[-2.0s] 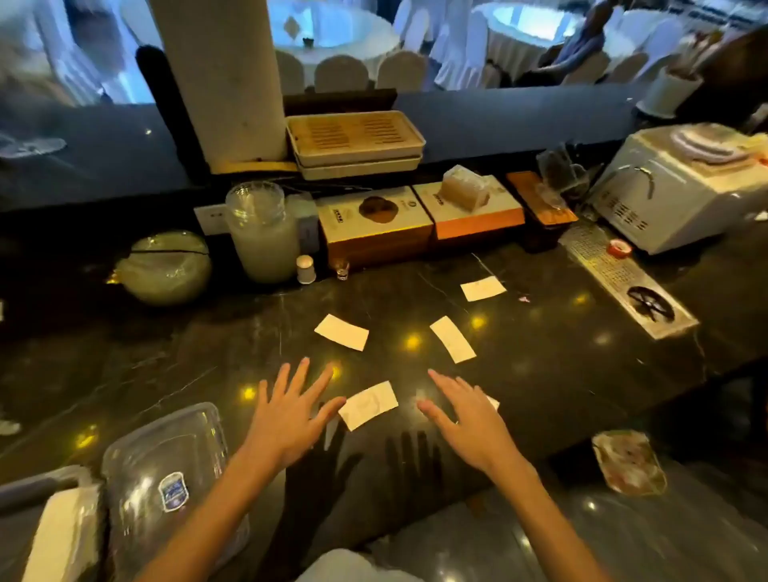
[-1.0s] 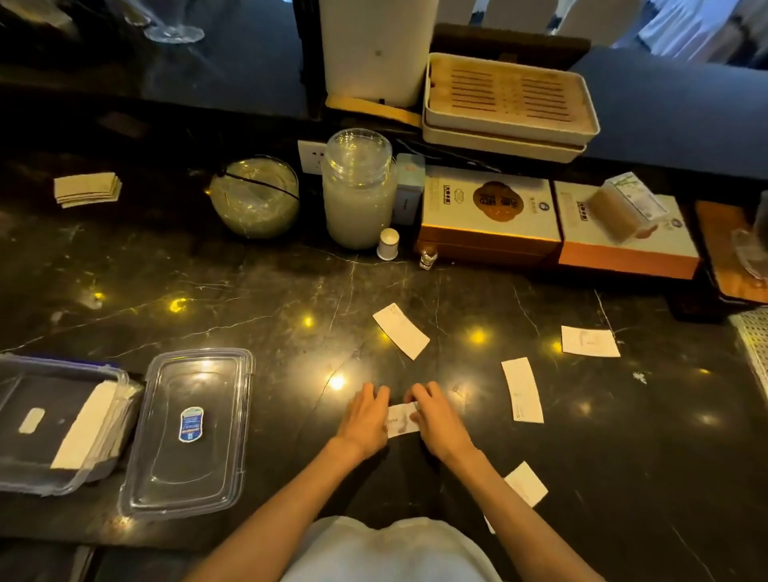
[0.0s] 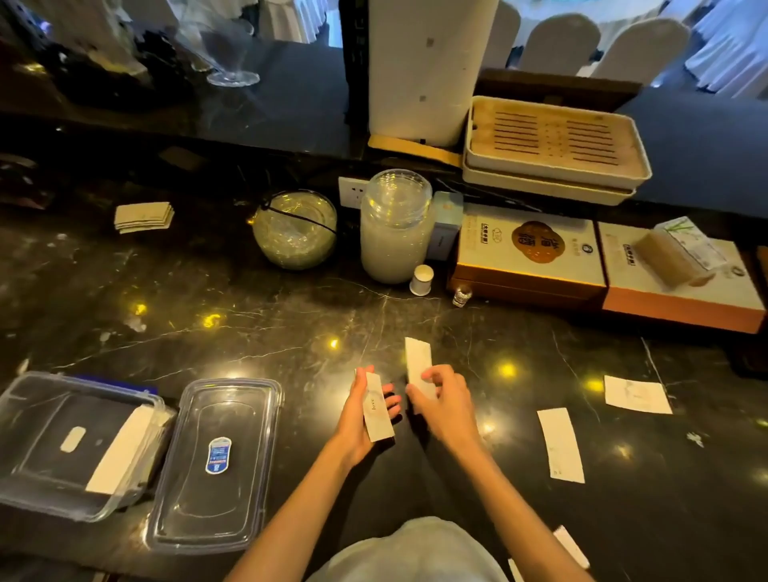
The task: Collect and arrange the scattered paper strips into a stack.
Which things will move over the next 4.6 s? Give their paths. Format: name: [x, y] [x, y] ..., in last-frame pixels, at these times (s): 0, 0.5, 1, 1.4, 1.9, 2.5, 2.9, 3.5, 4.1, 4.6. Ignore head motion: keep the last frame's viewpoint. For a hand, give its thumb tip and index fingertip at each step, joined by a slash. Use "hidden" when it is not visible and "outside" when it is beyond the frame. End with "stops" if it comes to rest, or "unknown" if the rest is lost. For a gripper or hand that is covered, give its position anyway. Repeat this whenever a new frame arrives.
white paper strip: [420, 367] [448, 449] [444, 487] [495, 498] hidden hidden hidden hidden hidden hidden
white paper strip: [566, 550] [566, 550] [538, 580] [560, 518] [510, 486] [541, 493] hidden hidden hidden hidden
white paper strip: [562, 444] [562, 444] [562, 444] [562, 444] [562, 437] [567, 416] [579, 447] [564, 419] [536, 433] hidden
white paper strip: [637, 395] [637, 395] [637, 395] [637, 395] [637, 395] [637, 395] [637, 395] [637, 395] [632, 421] [518, 447]
left hand: [364, 368]/[381, 369] [451, 416]/[460, 409] [461, 458]/[456, 447] [507, 454]/[508, 456] [517, 441]/[515, 441] [536, 430]/[542, 454] [640, 400]/[656, 454] [635, 378]/[635, 399] [573, 408]/[571, 409] [502, 418]/[526, 421]
right hand: [410, 387]/[422, 376] [460, 468]/[456, 450] outside/[550, 545] [539, 527]/[553, 527] [571, 464]/[592, 466] [595, 462]/[607, 450] [699, 490]/[700, 469] [667, 386]/[657, 351] [655, 448]/[643, 410] [532, 475]/[522, 437]

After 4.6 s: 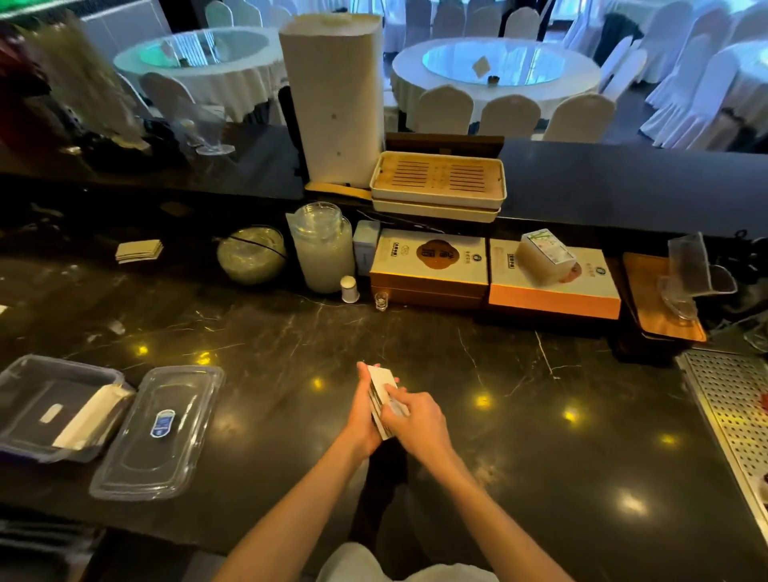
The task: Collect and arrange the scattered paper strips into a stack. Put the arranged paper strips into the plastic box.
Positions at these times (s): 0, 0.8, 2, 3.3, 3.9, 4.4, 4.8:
left hand: [364, 364]/[393, 374] [281, 347]/[296, 340] outside [93, 290]/[98, 280] [121, 291]/[129, 281] [118, 268]/[120, 257] [134, 243]/[131, 241]
right hand: [382, 405]/[386, 384] [257, 406]/[283, 361] outside [115, 278]/[124, 279] [137, 278]/[138, 277] [130, 269]/[139, 254] [147, 244]/[161, 239]

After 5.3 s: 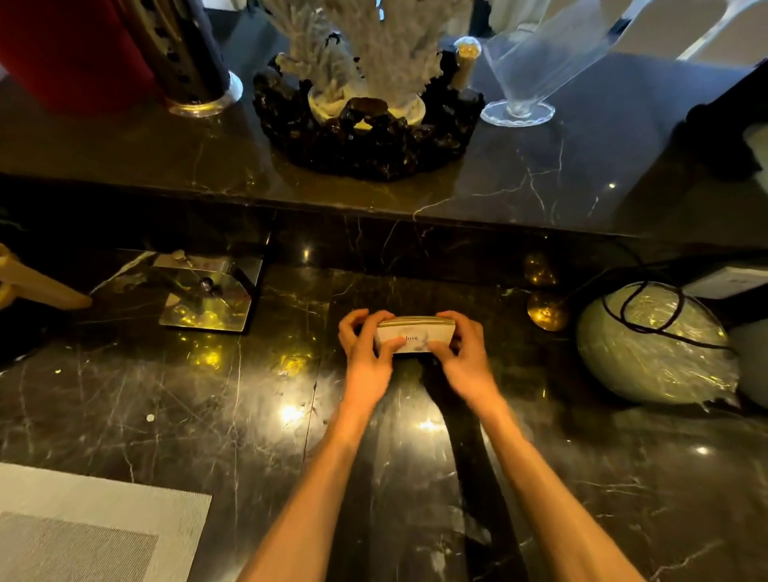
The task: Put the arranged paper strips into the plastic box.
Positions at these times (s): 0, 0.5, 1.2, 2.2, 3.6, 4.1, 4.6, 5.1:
stack of paper strips: [414, 335] [420, 338] [419, 334] outside outside outside outside outside
left hand: [399, 342]/[393, 321] [408, 349]/[401, 310] [412, 348]/[401, 309] outside outside outside outside outside
right hand: [433, 346]/[439, 317] [441, 364]/[442, 316] [436, 360]/[445, 317] outside/[486, 581] outside outside outside outside

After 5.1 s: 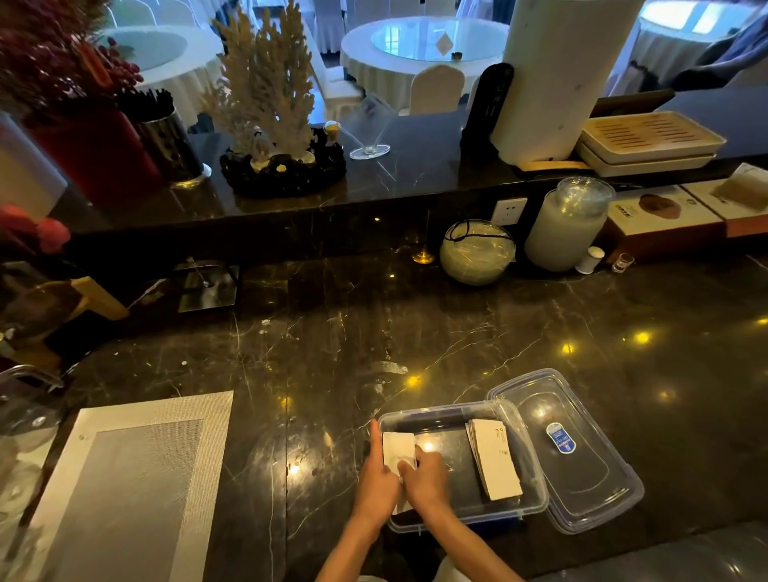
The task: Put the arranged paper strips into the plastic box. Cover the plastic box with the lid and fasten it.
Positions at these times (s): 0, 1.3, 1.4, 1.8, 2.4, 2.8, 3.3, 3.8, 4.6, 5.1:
clear plastic lid with blue label: [564, 445] [564, 445] [564, 445] [564, 445] [564, 445] [564, 445] [573, 440] [497, 390] [454, 458] [455, 458]
left hand: [393, 465]/[375, 418] [497, 436]/[475, 428] [500, 441]/[478, 425] [499, 446]/[494, 430] [511, 470]/[505, 454] [518, 400]/[523, 399] [542, 387]/[536, 379] [436, 379]/[429, 370] [395, 482]/[382, 467] [394, 484]/[377, 460]
right hand: [402, 459]/[402, 452] [535, 467]/[530, 449] [536, 466]/[535, 447] [534, 466]/[534, 442] [537, 466]/[530, 442] [593, 476]/[582, 490] [625, 514]/[627, 516] [577, 424]/[579, 402] [531, 463]/[537, 436] [481, 470]/[505, 416]

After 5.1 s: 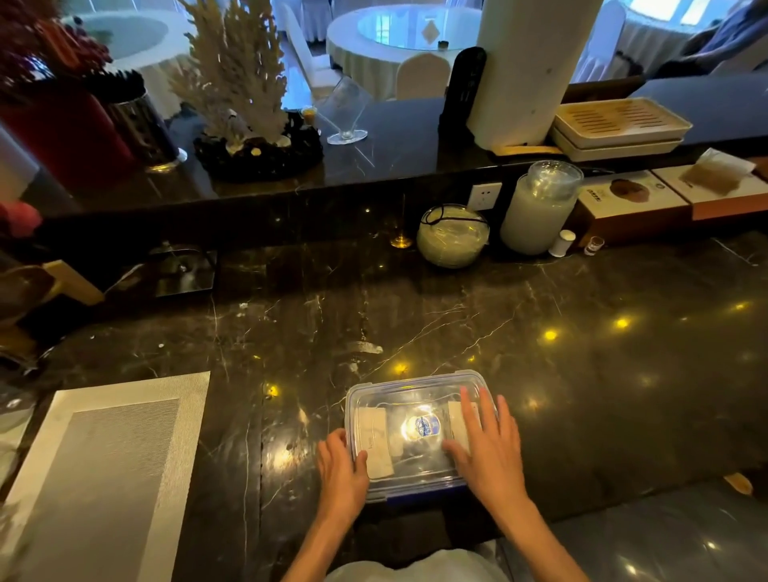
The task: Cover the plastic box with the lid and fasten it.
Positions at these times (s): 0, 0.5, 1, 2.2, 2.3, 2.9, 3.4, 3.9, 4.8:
stack of paper strips: [372, 440] [372, 440] [372, 440] [372, 440] [372, 440] [372, 440] [372, 440] [370, 441] [334, 418]
clear plastic box with blue clips: [419, 440] [419, 440] [419, 440] [419, 440] [419, 440] [419, 440] [419, 440] [424, 432] [382, 414]
clear plastic lid with blue label: [421, 428] [424, 431] [425, 429] [424, 427] [424, 427] [423, 427] [423, 427] [424, 425] [381, 408]
stack of paper strips: [460, 425] [460, 425] [460, 425] [460, 425] [460, 425] [460, 425] [460, 425] [467, 433] [425, 405]
left hand: [362, 454]/[347, 432] [412, 386]/[399, 361] [418, 382]/[426, 364] [381, 516]/[397, 454] [381, 512]/[400, 454] [401, 503]/[406, 457] [395, 499]/[410, 460] [352, 453]/[354, 433] [379, 466]/[367, 420]
right hand: [444, 438]/[467, 387] [417, 455]/[439, 391] [416, 453]/[446, 385] [458, 504]/[457, 448] [460, 507]/[458, 448] [462, 493]/[463, 450] [464, 487]/[463, 455] [513, 435]/[490, 423] [412, 456]/[414, 412]

